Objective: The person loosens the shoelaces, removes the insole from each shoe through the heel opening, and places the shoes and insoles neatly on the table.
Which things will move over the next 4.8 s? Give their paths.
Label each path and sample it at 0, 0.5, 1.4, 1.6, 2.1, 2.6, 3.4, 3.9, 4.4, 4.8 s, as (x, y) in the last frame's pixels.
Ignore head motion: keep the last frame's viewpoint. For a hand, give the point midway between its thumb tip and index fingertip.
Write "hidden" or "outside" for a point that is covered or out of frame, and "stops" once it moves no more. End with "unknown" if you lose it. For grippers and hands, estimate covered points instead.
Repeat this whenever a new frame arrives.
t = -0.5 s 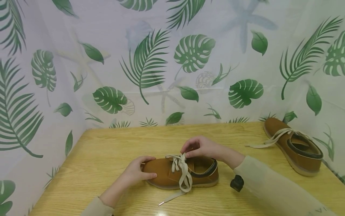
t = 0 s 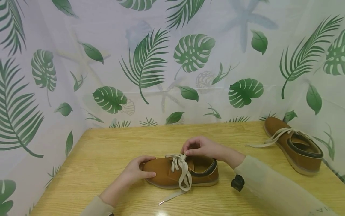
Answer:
cream shoelace: (183, 164) (182, 163) (185, 162) (185, 161) (186, 160) (187, 158) (187, 158) (189, 157) stops
right hand: (189, 150) (189, 147) (196, 148) (196, 146) (197, 142) (201, 135) (210, 128) (217, 128) (224, 125) (227, 126)

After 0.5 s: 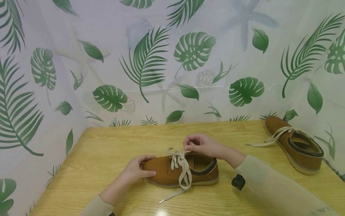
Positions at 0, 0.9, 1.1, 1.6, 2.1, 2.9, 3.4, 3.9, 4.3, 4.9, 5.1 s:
cream shoelace: (183, 162) (186, 161) (185, 160) (186, 159) (187, 157) (188, 157) (189, 156) (190, 155) stops
right hand: (189, 146) (196, 147) (196, 145) (197, 141) (201, 134) (211, 127) (217, 127) (224, 124) (227, 125) (233, 123) (235, 121)

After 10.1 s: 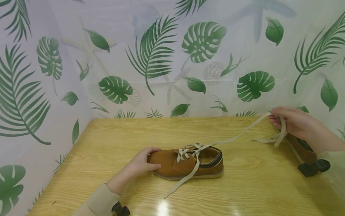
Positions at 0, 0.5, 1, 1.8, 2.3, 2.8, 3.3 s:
right hand: (267, 112) (261, 117) (255, 127) (247, 131) (242, 127) (231, 127) (215, 129)

